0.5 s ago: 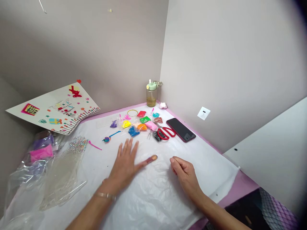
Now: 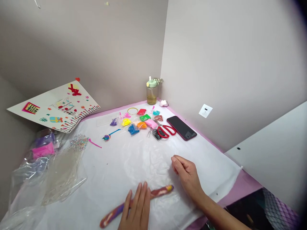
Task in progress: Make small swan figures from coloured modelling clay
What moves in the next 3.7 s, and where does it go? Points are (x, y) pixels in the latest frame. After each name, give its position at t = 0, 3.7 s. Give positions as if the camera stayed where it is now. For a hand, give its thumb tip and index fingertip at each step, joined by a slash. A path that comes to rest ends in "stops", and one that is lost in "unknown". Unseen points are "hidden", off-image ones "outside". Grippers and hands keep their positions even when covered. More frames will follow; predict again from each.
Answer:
marbled clay rope with yellow tip: (136, 202) (125, 208)
right hand: (172, 157)/(179, 171) (124, 215)/(127, 205)

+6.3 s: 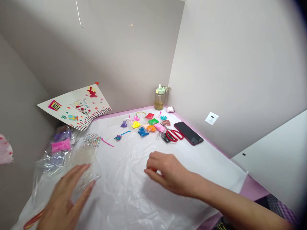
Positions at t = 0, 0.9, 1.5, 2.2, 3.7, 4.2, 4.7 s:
marbled clay rope with yellow tip: hidden (154, 193) (155, 190) (149, 177) (143, 185) (143, 195) (143, 173)
marbled clay rope with purple end: (37, 218) (55, 207) stops
clear plastic phone case: hidden hidden hidden hidden hidden (87, 168) (93, 156)
left hand: (95, 183)/(94, 168) (159, 224)/(142, 184) (159, 209)/(152, 177) (157, 178)/(145, 153) unknown
right hand: (146, 174)/(150, 179) (159, 188)/(151, 170) (156, 206)/(149, 172) (147, 176)/(143, 154) (142, 180)/(137, 161) (142, 210)/(134, 177) (151, 175)/(149, 171)

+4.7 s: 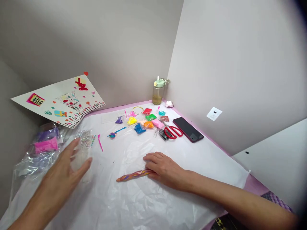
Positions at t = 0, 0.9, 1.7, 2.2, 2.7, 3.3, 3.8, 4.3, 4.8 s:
marbled clay rope with yellow tip: (139, 174) (152, 182) (154, 184) (164, 197) (169, 202) (161, 185) (158, 176) (163, 205) (146, 186)
clear plastic phone case: (82, 157) (121, 158) stops
left hand: (92, 155)/(80, 139) (138, 193)/(140, 175) (148, 187)/(140, 160) (176, 219)/(173, 184) (171, 214)/(166, 181) (173, 205)/(160, 163) (166, 178)/(153, 151) outside/(154, 200) (131, 209)/(130, 199)
right hand: (148, 177)/(146, 172) (167, 179)/(157, 171) (175, 175)/(172, 178) (184, 190)/(181, 190) (187, 176)/(179, 163) (160, 176)/(155, 155) (156, 167)/(151, 150) (174, 218)/(163, 174) (134, 172)/(132, 151)

